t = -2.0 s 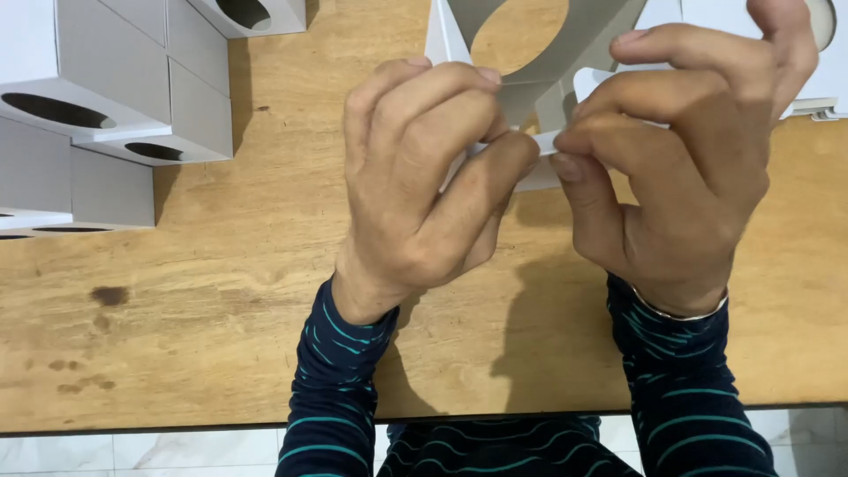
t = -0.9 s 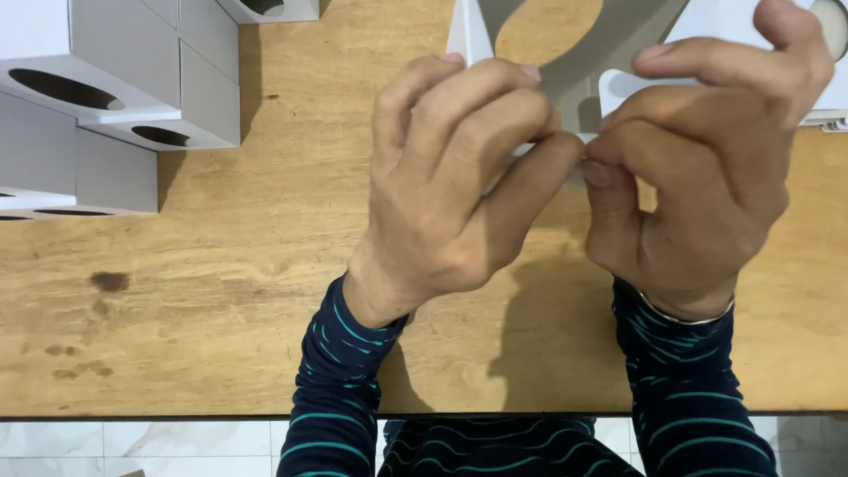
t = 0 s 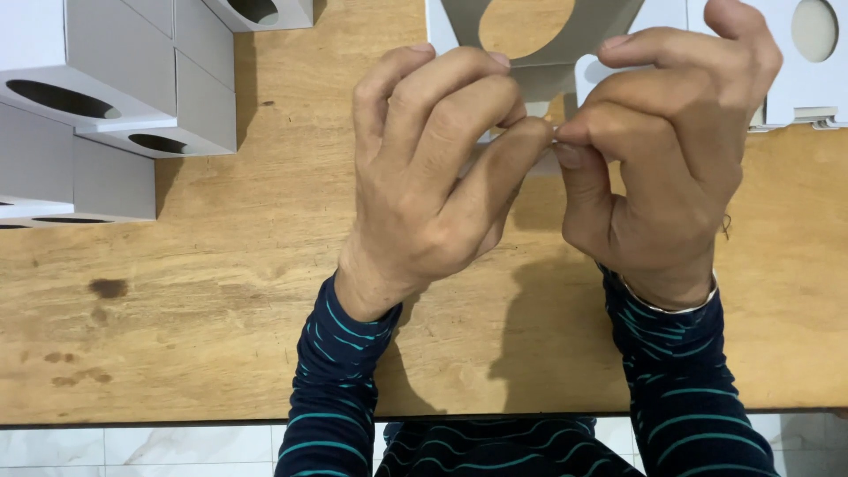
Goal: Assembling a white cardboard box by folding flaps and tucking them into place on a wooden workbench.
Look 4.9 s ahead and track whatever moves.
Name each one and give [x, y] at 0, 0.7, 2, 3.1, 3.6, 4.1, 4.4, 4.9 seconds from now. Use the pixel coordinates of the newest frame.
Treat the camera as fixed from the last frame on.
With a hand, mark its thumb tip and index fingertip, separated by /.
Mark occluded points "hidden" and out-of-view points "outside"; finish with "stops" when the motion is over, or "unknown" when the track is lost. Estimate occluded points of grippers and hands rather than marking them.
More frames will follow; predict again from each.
white cardboard box with oval window: [533, 77] [522, 70] [481, 76] [486, 78] [495, 76] [489, 80] [518, 76] [494, 72]
left hand: [511, 114]/[529, 131] [514, 109]/[532, 121] [494, 107]/[521, 131] [491, 97]/[514, 137] [498, 105]/[520, 129] [485, 111]/[516, 137] [500, 97]/[511, 118] [511, 110]/[531, 136]
right hand: [574, 123]/[570, 132] [575, 118]/[572, 125] [564, 112]/[567, 118] [587, 125]/[586, 127] [574, 127]/[578, 129] [576, 121]/[577, 123] [608, 120]/[614, 119] [567, 107]/[575, 128]

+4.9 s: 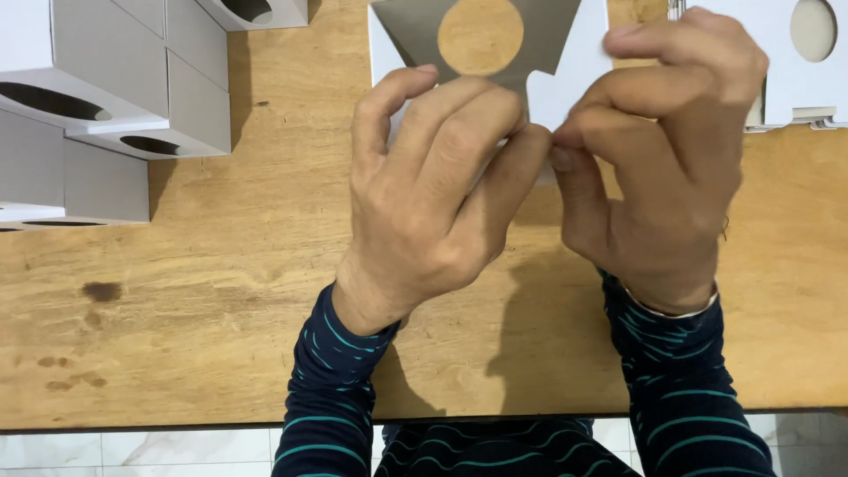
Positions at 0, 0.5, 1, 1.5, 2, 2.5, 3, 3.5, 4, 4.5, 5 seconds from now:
white cardboard box with oval window: [490, 80] [529, 77] [555, 72] [538, 71] [555, 76] [540, 73] [535, 64] [574, 75] [580, 64] [569, 63] [597, 99]
left hand: [507, 120]/[528, 145] [490, 113]/[493, 118] [456, 112]/[451, 113] [501, 112]/[488, 108] [491, 130]/[511, 148] [449, 136]/[441, 125] [420, 122]/[425, 128] [533, 161]/[463, 40] [580, 200]/[492, 20] [567, 182]/[477, 16] [563, 237]/[488, 56]
right hand: [565, 115]/[573, 136] [616, 132]/[621, 122] [656, 118]/[663, 109] [578, 106]/[587, 106] [551, 132]/[561, 144] [639, 112]/[636, 107] [653, 119]/[658, 110] [674, 106]/[672, 96] [563, 201]/[585, 157] [586, 210]/[619, 171] [706, 167]/outside

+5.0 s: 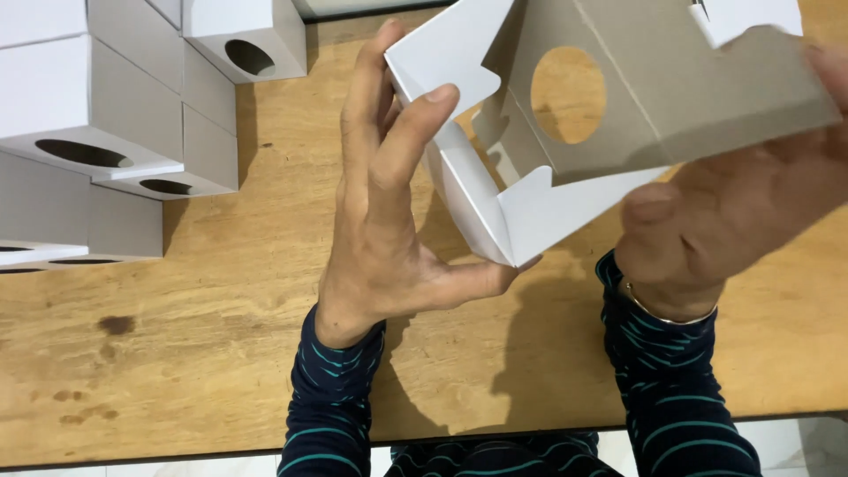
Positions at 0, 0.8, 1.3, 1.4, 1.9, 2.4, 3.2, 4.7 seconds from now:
white cardboard box with oval window: [543, 126] [524, 162] [523, 156] [523, 154] [526, 168] [520, 171] [548, 103] [536, 117]
left hand: [531, 245]/[442, 98] [533, 255]/[449, 116] [524, 281]/[457, 106] [523, 280]/[463, 112] [510, 300]/[474, 140] [510, 309]/[463, 129] [561, 231]/[534, 149] [517, 222]/[510, 163]
right hand: [648, 178]/[827, 84] [591, 287]/[593, 131] [521, 266]/[591, 125] [514, 237]/[596, 121] [565, 302]/[593, 76] [589, 198]/[576, 120] [539, 139]/[590, 79] [470, 173]/[578, 103]

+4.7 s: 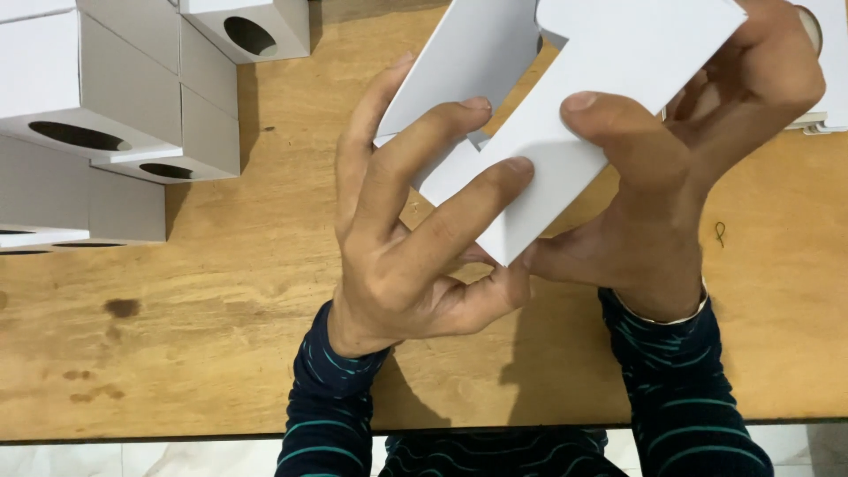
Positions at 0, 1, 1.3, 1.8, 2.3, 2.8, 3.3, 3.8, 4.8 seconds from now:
white cardboard box with oval window: [543, 113] [533, 107] [531, 103] [527, 107] [534, 106] [538, 105] [532, 108] stops
left hand: [519, 228]/[513, 164] [536, 211]/[499, 149] [528, 216]/[497, 153] [526, 211]/[498, 165] [526, 205]/[503, 159] [527, 210]/[503, 163] [525, 213]/[506, 162] [512, 212]/[505, 163] [525, 213]/[518, 145]
right hand: [472, 170]/[591, 98] [505, 132]/[551, 91] [496, 157]/[555, 96] [489, 176]/[521, 116] [481, 181]/[531, 114] [490, 175]/[533, 114] [489, 219]/[523, 116] [475, 218]/[519, 107] [455, 230]/[523, 87]

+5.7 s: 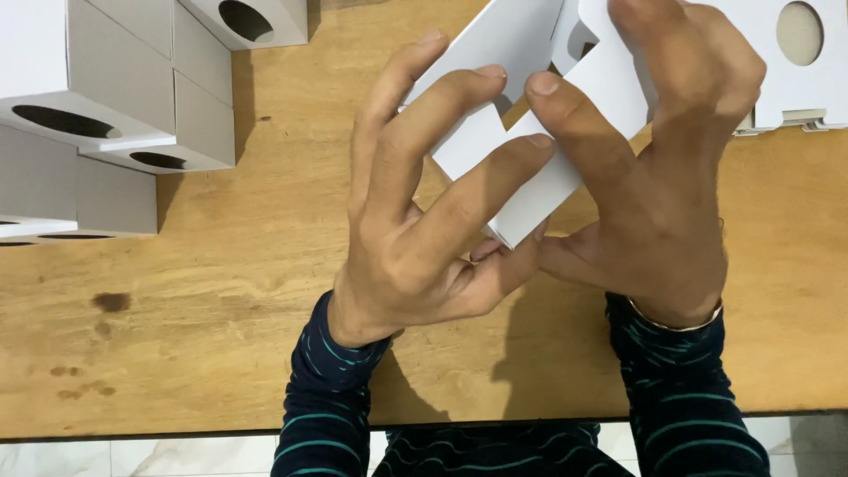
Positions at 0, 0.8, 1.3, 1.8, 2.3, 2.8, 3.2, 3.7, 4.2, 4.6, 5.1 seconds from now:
white cardboard box with oval window: [543, 101] [543, 98] [540, 100] [554, 94] [548, 92] [553, 140] [613, 44] [514, 75] [513, 93] [530, 94] [530, 90]
left hand: [538, 206]/[534, 139] [539, 209]/[535, 142] [543, 229]/[532, 147] [511, 188]/[530, 131] [533, 176]/[505, 77] [516, 216]/[512, 91] [507, 162]/[451, 76] [469, 133]/[377, 64] [533, 153]/[453, 20] [513, 142]/[407, 14] [437, 133]/[406, 17]
right hand: [467, 219]/[535, 79] [469, 240]/[534, 84] [475, 263]/[529, 85] [492, 191]/[562, 70] [491, 170]/[565, 78] [528, 196]/[618, 29] [519, 96]/outside [542, 170]/[704, 9] [650, 136]/outside [600, 114]/outside [610, 123]/outside

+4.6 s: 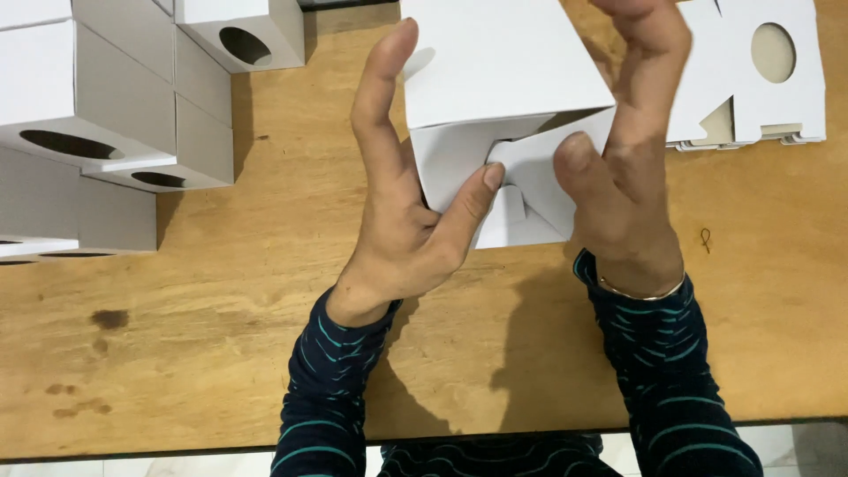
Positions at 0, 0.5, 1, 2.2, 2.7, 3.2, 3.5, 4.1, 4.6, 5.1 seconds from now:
white cardboard box with oval window: [506, 117] [507, 113] [515, 122] [576, 91] [576, 87] [558, 91] [580, 111] [504, 132] [497, 127] [535, 88]
left hand: [495, 160]/[390, 46] [424, 151]/[390, 48] [512, 201]/[436, 65] [476, 158]/[511, 132] [493, 181]/[496, 171] [468, 168]/[494, 141] [481, 215]/[514, 178] [380, 216]/[385, 11] [502, 226]/[370, 11] [506, 164]/[359, 40]
right hand: [567, 136]/outside [575, 145]/[569, 19] [619, 156]/[581, 27] [666, 122]/[703, 28] [625, 103]/outside [632, 126]/[622, 126] [665, 158]/[675, 6] [511, 226]/[569, 211] [475, 236]/[526, 130] [499, 165]/[534, 140]

